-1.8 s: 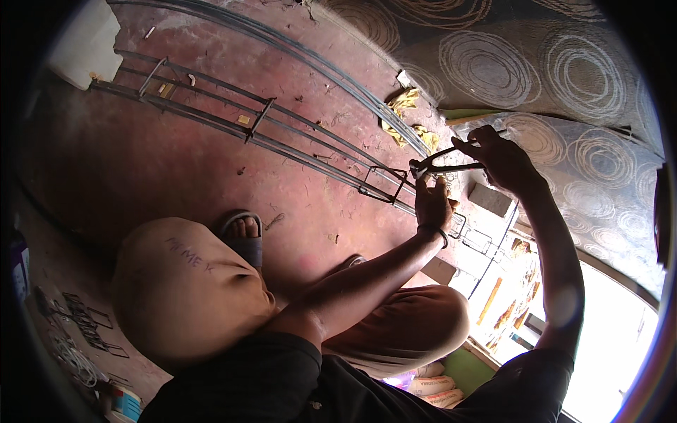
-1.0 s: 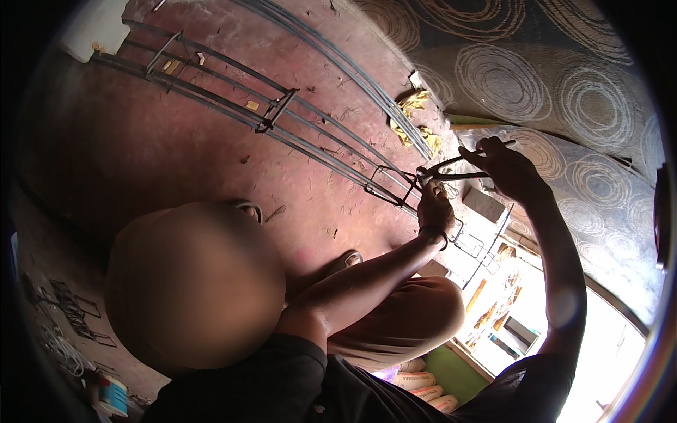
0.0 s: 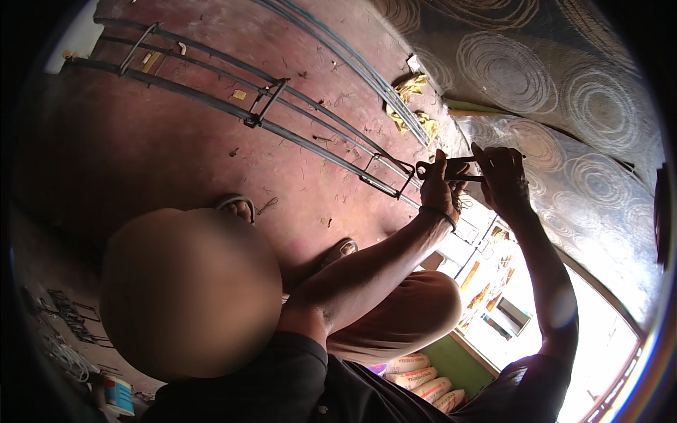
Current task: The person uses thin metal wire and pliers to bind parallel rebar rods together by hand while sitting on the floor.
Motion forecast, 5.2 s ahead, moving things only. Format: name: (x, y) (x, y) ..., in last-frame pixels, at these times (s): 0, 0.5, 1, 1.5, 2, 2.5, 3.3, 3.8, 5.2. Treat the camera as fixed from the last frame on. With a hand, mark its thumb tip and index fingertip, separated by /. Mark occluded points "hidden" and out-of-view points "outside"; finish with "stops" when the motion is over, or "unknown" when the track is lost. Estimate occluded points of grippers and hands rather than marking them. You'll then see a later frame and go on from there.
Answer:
black-handled pincer pliers: (457, 169) (453, 173) (447, 171) (436, 170) (438, 167) (437, 167) (442, 162) (437, 180) (430, 175)
bunch of thin tie wires: (459, 199) (448, 145) hidden hidden hidden hidden hidden (441, 155) hidden
left hand: (438, 155)/(452, 160) (433, 153)/(455, 159) (457, 200)/(456, 210) (374, 178)/(385, 158) (389, 171)/(393, 167) (393, 175)/(392, 166) (391, 177)/(394, 166) (385, 174)/(392, 164) (385, 177)/(392, 169)
right hand: (487, 178)/(475, 146) (473, 194)/(476, 178) (482, 171)/(466, 156) (475, 178)/(465, 159) (474, 169)/(459, 144) (476, 171)/(457, 150) (470, 168)/(455, 143) (460, 190)/(459, 186) (455, 190)/(452, 178)

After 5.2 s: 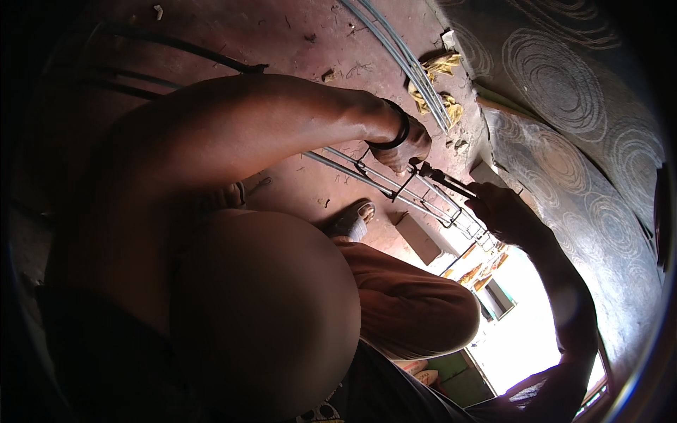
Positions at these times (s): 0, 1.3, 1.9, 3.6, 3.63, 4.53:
black-handled pincer pliers: (451, 183) (532, 219) (529, 227) (509, 181) (510, 182) (501, 172)
bunch of thin tie wires: hidden (459, 197) (487, 205) (460, 146) (469, 149) (455, 182)
left hand: (400, 174)/(409, 163) (480, 204)/(482, 190) (481, 211)/(490, 200) (457, 161)/(474, 150) (466, 169)/(486, 153) (477, 173)/(489, 145)
right hand: (474, 208)/(474, 192) (571, 229)/(568, 173) (557, 220)/(559, 193) (557, 162)/(558, 129) (558, 162)/(559, 129) (570, 150)/(544, 129)

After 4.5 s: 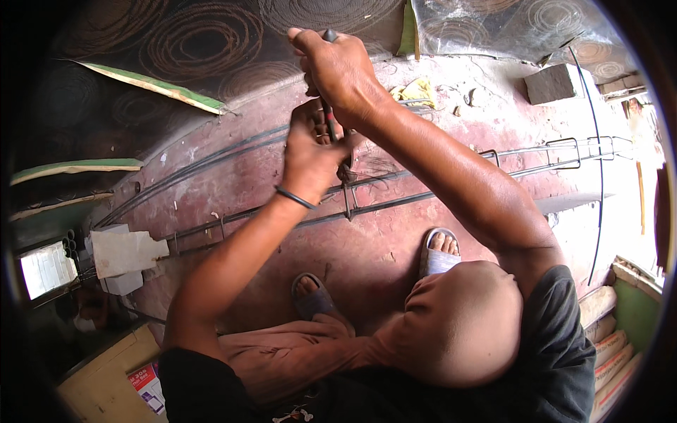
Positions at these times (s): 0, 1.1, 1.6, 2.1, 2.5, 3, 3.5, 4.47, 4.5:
black-handled pincer pliers: (332, 118) (313, 122) (323, 120) (383, 86) (403, 269) (397, 255) stops
bunch of thin tie wires: (362, 162) hidden hidden hidden hidden hidden (354, 36) outside (513, 6)
left hand: (358, 135)/(340, 110) (346, 140)/(350, 128) (355, 126)/(362, 118) (304, 151)/(310, 135) (296, 104)/(302, 87) (311, 110)/(311, 100) outside/(351, 7) outside outside
right hand: (282, 43)/(291, 65) (262, 68)/(261, 94) (263, 80)/(273, 80) outside (406, 220)/(406, 228) (406, 255)/(417, 256) (388, 30)/(397, 34) (467, 2)/(428, 9) (472, 12)/(438, 23)

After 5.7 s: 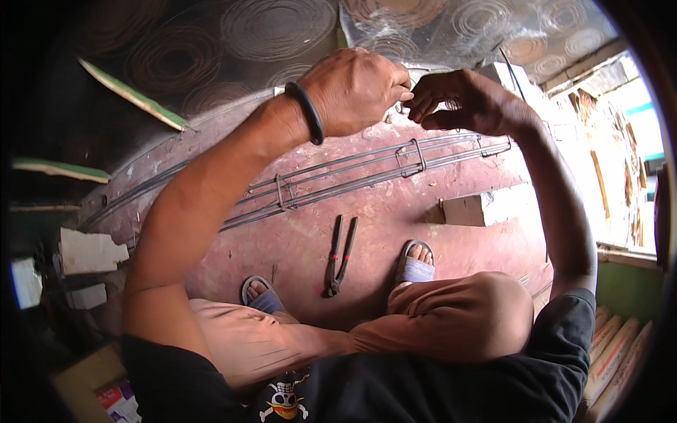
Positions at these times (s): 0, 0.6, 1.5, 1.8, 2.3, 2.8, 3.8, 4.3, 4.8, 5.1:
left hand: (405, 97)/(392, 90) (456, 133)/(438, 144) (416, 182)/(422, 185) (430, 181)/(427, 182) (427, 176)/(427, 180) (429, 180)/(419, 188) (408, 161)/(404, 164) (403, 163)/(395, 168) (405, 166)/(405, 163) (402, 172)/(405, 163)
right hand: (428, 128)/(419, 120) (493, 164)/(485, 155) (441, 152)/(441, 152) (447, 147)/(447, 149) (434, 148)/(439, 145) (426, 155)/(426, 152) (416, 172)/(423, 167) stops

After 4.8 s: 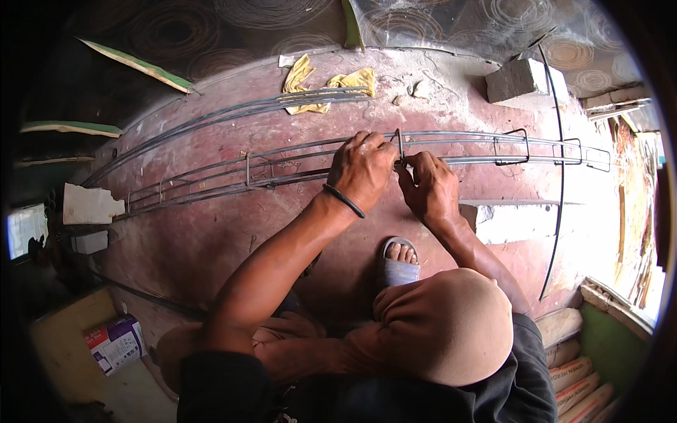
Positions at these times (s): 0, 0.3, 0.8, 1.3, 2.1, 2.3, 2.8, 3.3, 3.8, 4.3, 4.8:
black-handled pincer pliers: (312, 263) (312, 263) (312, 263) (312, 263) (312, 263) (312, 263) (312, 263) (312, 263) (312, 263) (312, 263) (263, 265)
bunch of thin tie wires: hidden hidden hidden hidden (415, 206) (418, 202) (380, 211) (365, 215) hidden hidden hidden
left hand: (392, 158)/(392, 156) (388, 165)/(394, 156) (390, 165)/(397, 157) (398, 170)/(408, 161) (390, 172)/(394, 168) (391, 169)/(389, 164) (389, 162)/(387, 160) (383, 173)/(387, 168) (385, 189)/(394, 173) (307, 234)/(297, 227) (327, 248)/(320, 238)
right hand: (405, 171)/(410, 163) (402, 171)/(409, 162) (407, 167)/(412, 159) (412, 172)/(413, 160) (414, 180)/(415, 178) (410, 166)/(411, 169) (390, 184)/(384, 186) (370, 176)/(359, 181) (375, 180)/(362, 174) (335, 214)/(343, 220) (325, 231)/(333, 232)

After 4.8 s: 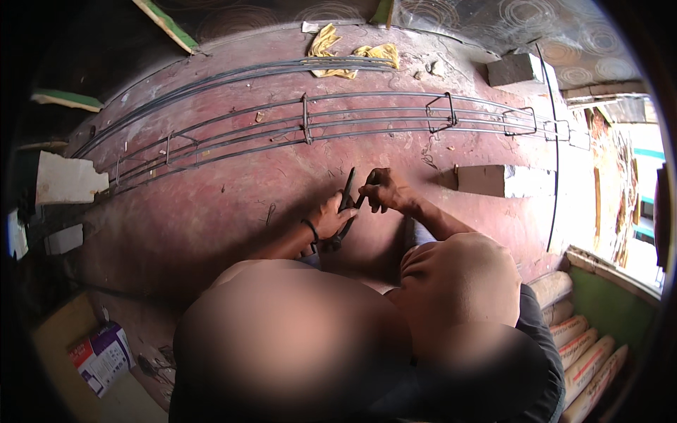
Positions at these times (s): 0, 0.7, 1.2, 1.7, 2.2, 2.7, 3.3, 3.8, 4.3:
black-handled pincer pliers: (346, 210) (348, 182) (475, 197) (480, 193) (447, 185) (429, 195) (441, 166) (461, 164) (460, 175)
left hand: (354, 215)/(343, 205) (378, 198)/(387, 185) (434, 146)/(418, 128) (430, 146)/(427, 147) (414, 149)/(408, 152) (418, 155)/(417, 155) (434, 148)/(428, 155) (468, 162)/(449, 160) (458, 158)/(453, 164)
right hand: (362, 191)/(366, 195) (384, 242)/(394, 237) (481, 228)/(471, 216) (472, 216)/(462, 212) (431, 226)/(428, 220) (408, 237)/(410, 226) (411, 206)/(406, 211) (433, 215)/(460, 205) (450, 206)/(445, 207)

